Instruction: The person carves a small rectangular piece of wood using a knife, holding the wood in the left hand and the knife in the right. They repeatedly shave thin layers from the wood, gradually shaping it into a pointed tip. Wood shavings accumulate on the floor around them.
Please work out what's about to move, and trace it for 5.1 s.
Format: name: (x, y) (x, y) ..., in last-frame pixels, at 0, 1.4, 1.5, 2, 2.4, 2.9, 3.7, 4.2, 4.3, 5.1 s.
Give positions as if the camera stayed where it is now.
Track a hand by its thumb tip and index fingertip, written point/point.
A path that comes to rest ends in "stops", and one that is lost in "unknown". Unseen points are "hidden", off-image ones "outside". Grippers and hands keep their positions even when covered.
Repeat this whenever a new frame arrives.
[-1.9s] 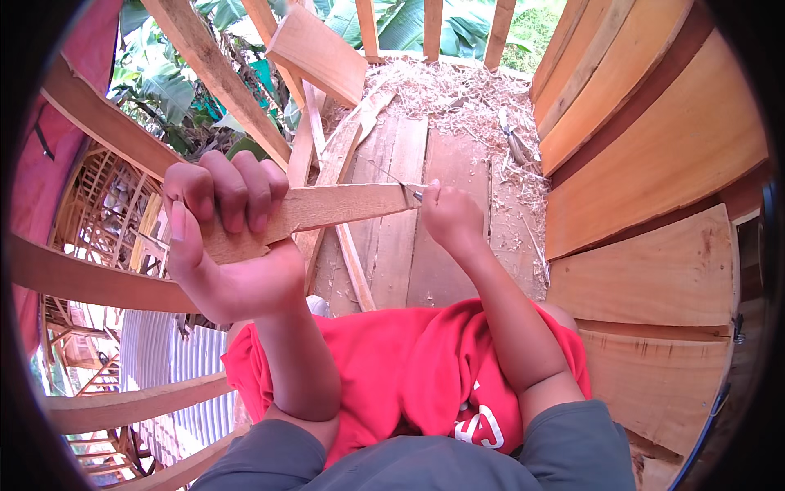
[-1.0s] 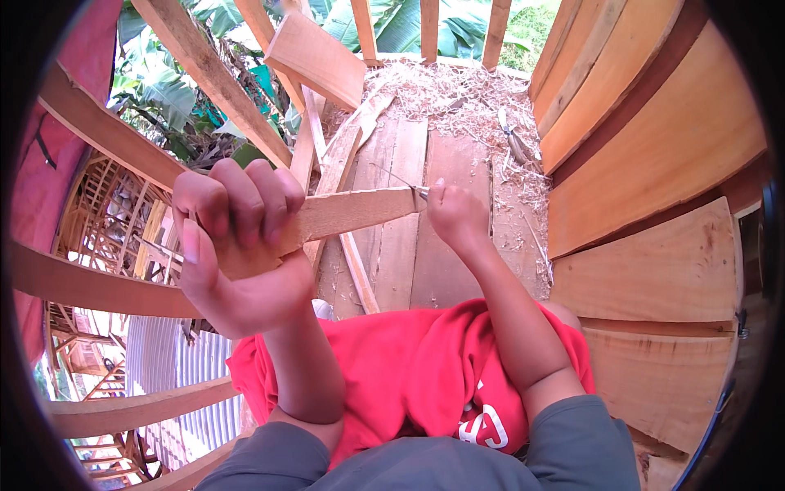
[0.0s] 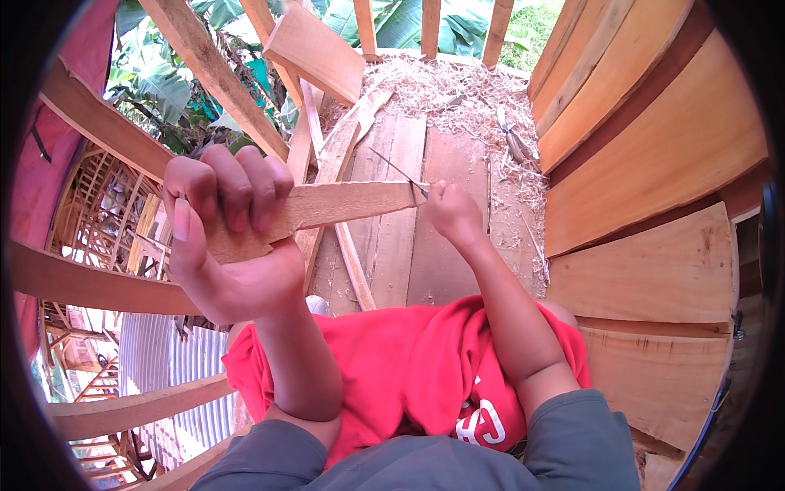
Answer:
tapered flat piece of wood: (307, 206) (328, 211) (304, 213) (303, 211) (320, 208) (310, 213) (317, 214) (320, 212) (313, 211) (308, 233)
knife with dark handle: (415, 183) (437, 186) (416, 177) (422, 177) (442, 188) (431, 187) (417, 188) (427, 189) (425, 187) (418, 186)
left hand: (181, 226)/(210, 224) (192, 245)/(222, 239) (187, 244)/(214, 237) (183, 243)/(213, 232) (184, 253)/(216, 241) (187, 269)/(217, 259) (166, 256)/(199, 244) (185, 267)/(207, 253) (177, 261)/(200, 247) (181, 286)/(230, 269)
right hand: (440, 182)/(441, 205) (451, 179)/(447, 205) (442, 179)/(439, 203) (448, 181)/(446, 200) (458, 185)/(460, 202) (452, 185)/(452, 204) (451, 185)/(453, 204) (450, 185)/(452, 203) (456, 185)/(456, 207) (442, 187)/(439, 210)

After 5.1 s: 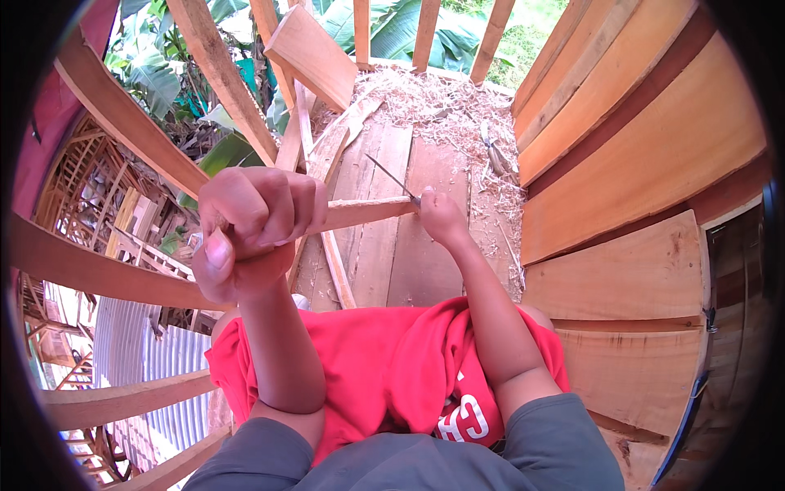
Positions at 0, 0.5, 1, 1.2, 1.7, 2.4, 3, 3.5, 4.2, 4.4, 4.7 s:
tapered flat piece of wood: (331, 215) (349, 238) (354, 268) (375, 264) (384, 255) (377, 238) (377, 236) (398, 242) (407, 240) (396, 238) (381, 228)
knife with dark handle: (407, 193) (433, 201) (474, 173) (490, 179) (405, 236) (349, 207) (347, 205) (353, 229) (361, 226) (353, 220) (330, 203)
left hand: (204, 252)/(247, 245) (226, 246)/(269, 243) (278, 227)/(320, 220) (365, 204)/(389, 158) (400, 189)/(402, 207) (332, 158)/(347, 174) (330, 161)/(345, 169) (334, 184)/(347, 186) (343, 185)/(358, 192) (333, 175)/(349, 186) (305, 158)/(323, 172)
right hand: (431, 195)/(426, 217) (450, 194)/(456, 216) (477, 204)/(480, 194) (469, 235)/(486, 207) (430, 329)/(457, 288) (688, 412)/(713, 413) (681, 420)/(705, 389) (479, 298)/(501, 258) unknown

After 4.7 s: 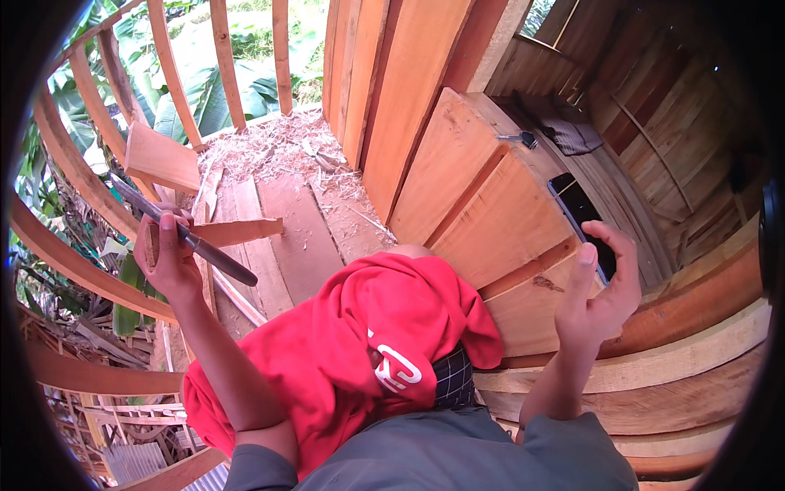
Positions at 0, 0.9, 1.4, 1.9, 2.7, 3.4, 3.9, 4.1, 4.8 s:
tapered flat piece of wood: (216, 234) (223, 232) (223, 235) (234, 230) (250, 217) (192, 219) (181, 220) (183, 216) (184, 237)
knife with dark handle: (184, 234) (179, 241) (176, 246) (189, 244) (213, 251) (265, 217) (264, 220) stops
left hand: (162, 215)/(175, 220) (153, 220)/(166, 226) (150, 225)/(163, 232) (165, 227)/(176, 233) (171, 234)/(179, 239) (124, 245)/(160, 237) (125, 252)/(168, 246) (132, 247)/(175, 245) (146, 247)/(188, 241)
right hand: (576, 243)/(590, 224) (560, 255)/(603, 240) (524, 265)/(559, 234) (401, 272)/(421, 226) (243, 278)/(234, 270) (277, 222)/(277, 227) (268, 216)/(277, 239) (268, 214)/(275, 238) (271, 215)/(278, 232)

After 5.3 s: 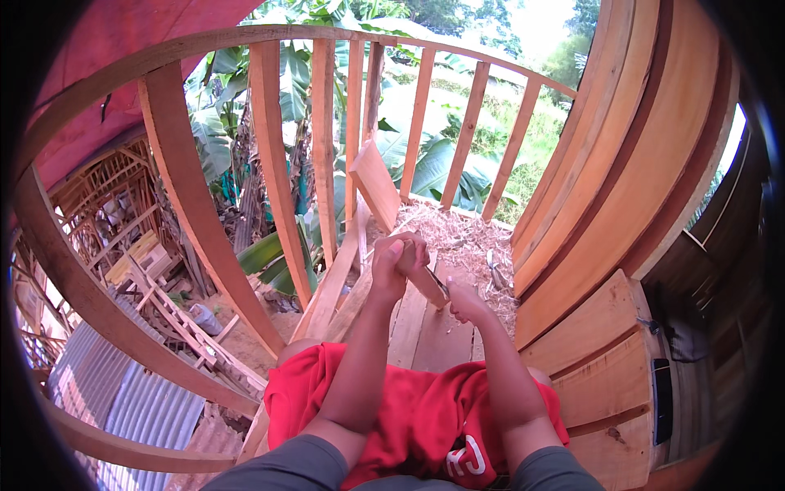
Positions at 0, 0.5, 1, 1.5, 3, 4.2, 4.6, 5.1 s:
tapered flat piece of wood: (420, 277) (405, 267) (426, 256) (438, 260) (416, 255) (444, 254) (450, 255) (451, 261)
knife with dark handle: (442, 287) (425, 285) (423, 283) (422, 286) (420, 278) (434, 287) (435, 291) (442, 297)
left hand: (396, 244)/(419, 257) (382, 240)/(404, 254) (388, 236)/(402, 249) (398, 240)/(406, 256) (372, 229)/(379, 240) (416, 248)/(415, 262) (414, 248)/(419, 262) (420, 256)/(410, 274)
right hand: (445, 281)/(446, 303) (440, 291)/(442, 301) (440, 290)/(441, 303) (440, 289)/(440, 295) (431, 286)/(435, 301) (454, 287)/(451, 304) stops

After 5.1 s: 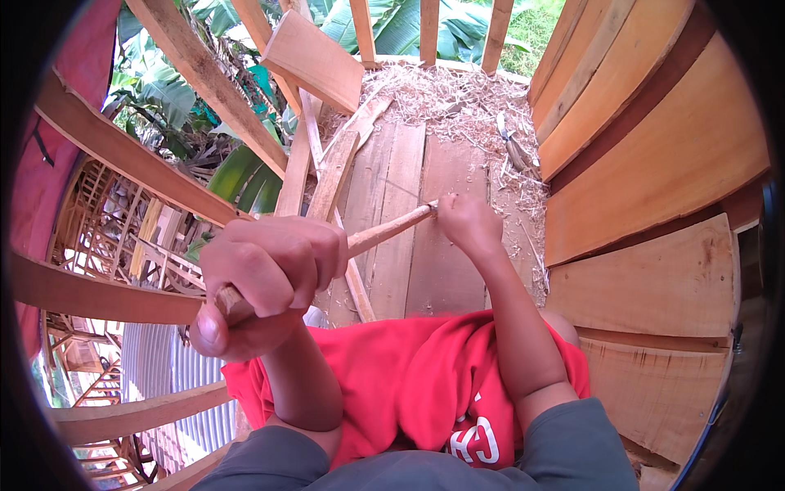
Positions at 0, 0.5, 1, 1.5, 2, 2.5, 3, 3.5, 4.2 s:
tapered flat piece of wood: (353, 244) (308, 238) (306, 236) (272, 235) (272, 238) (279, 255) (289, 252) (300, 264) (295, 234)
knife with dark handle: (429, 205) (408, 203) (439, 200) (427, 198) (409, 199) (395, 196) (395, 195) (405, 196) (403, 188)
left hand: (206, 327)/(256, 307) (180, 285)/(228, 277) (163, 310)/(257, 293) (175, 273)/(241, 269) (174, 245)/(229, 239) (187, 257)/(252, 246) (190, 251)/(247, 243) (203, 270)/(264, 260) (185, 249)/(239, 242)
right hand: (446, 194)/(451, 213) (432, 197)/(436, 216) (449, 195)/(456, 215) (437, 193)/(438, 218) (426, 192)/(429, 216) (421, 198)/(426, 213) (419, 197)/(425, 209) (426, 199)/(430, 213) (416, 202)/(423, 215)

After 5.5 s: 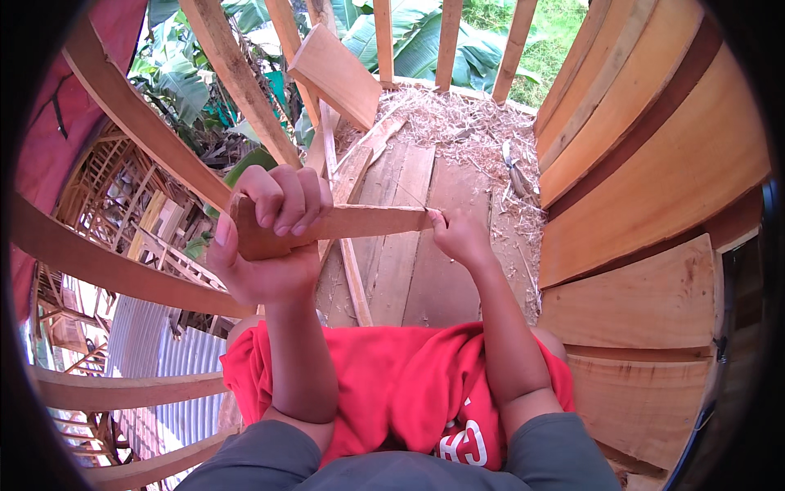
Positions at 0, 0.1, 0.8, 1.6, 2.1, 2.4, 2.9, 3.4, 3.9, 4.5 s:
tapered flat piece of wood: (331, 222) (338, 223) (325, 220) (338, 190) (329, 206) (314, 204) (324, 215) (308, 212) (313, 234) (310, 235)
knife with dark handle: (424, 207) (423, 205) (404, 209) (397, 212) (398, 216) (437, 185) (434, 189) (430, 195) (375, 226) (377, 231)
left hand: (213, 223)/(263, 223) (222, 220)/(271, 220) (209, 216)/(255, 213) (217, 189)/(249, 187) (173, 243)/(227, 173) (172, 250)/(216, 179) (146, 278)/(216, 183) (154, 259)/(211, 178) (167, 279)/(209, 235) (161, 268)/(209, 228)
right hand: (436, 213)/(441, 225) (434, 216)/(436, 230) (422, 212)/(428, 226) (406, 222)/(416, 238) (407, 222)/(412, 240) (441, 200)/(438, 222) (438, 202)/(439, 224) (434, 205)/(435, 227) (390, 227)/(390, 260) (394, 233)/(389, 258)

